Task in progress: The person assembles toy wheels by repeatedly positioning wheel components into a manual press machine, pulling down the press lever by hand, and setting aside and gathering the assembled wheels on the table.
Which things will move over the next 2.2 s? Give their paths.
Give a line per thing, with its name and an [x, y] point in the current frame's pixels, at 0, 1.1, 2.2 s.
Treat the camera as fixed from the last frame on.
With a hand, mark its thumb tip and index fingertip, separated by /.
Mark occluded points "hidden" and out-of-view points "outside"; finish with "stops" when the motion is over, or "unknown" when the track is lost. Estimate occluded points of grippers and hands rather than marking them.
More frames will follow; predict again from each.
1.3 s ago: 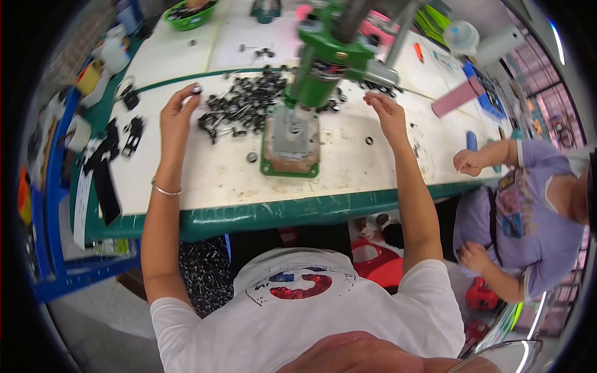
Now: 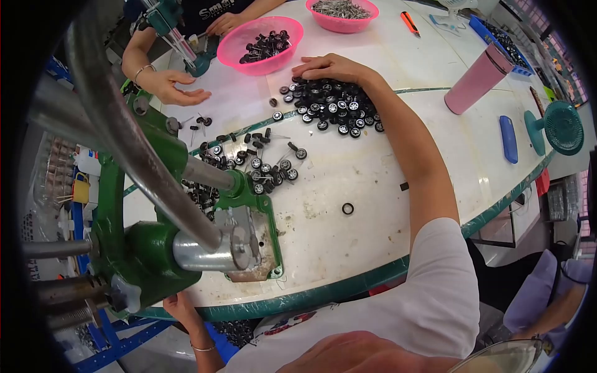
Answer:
black toy wheel with silver hub: hidden [179, 271] [211, 245]
pile of black toy wheels: [333, 103] [329, 147] [296, 156]
left hand: [178, 281]/[179, 280] [182, 275]/[182, 271] [214, 255]/[210, 248]
right hand: [306, 78]/[298, 73] [346, 111]/[341, 104] [336, 178]/[337, 166]

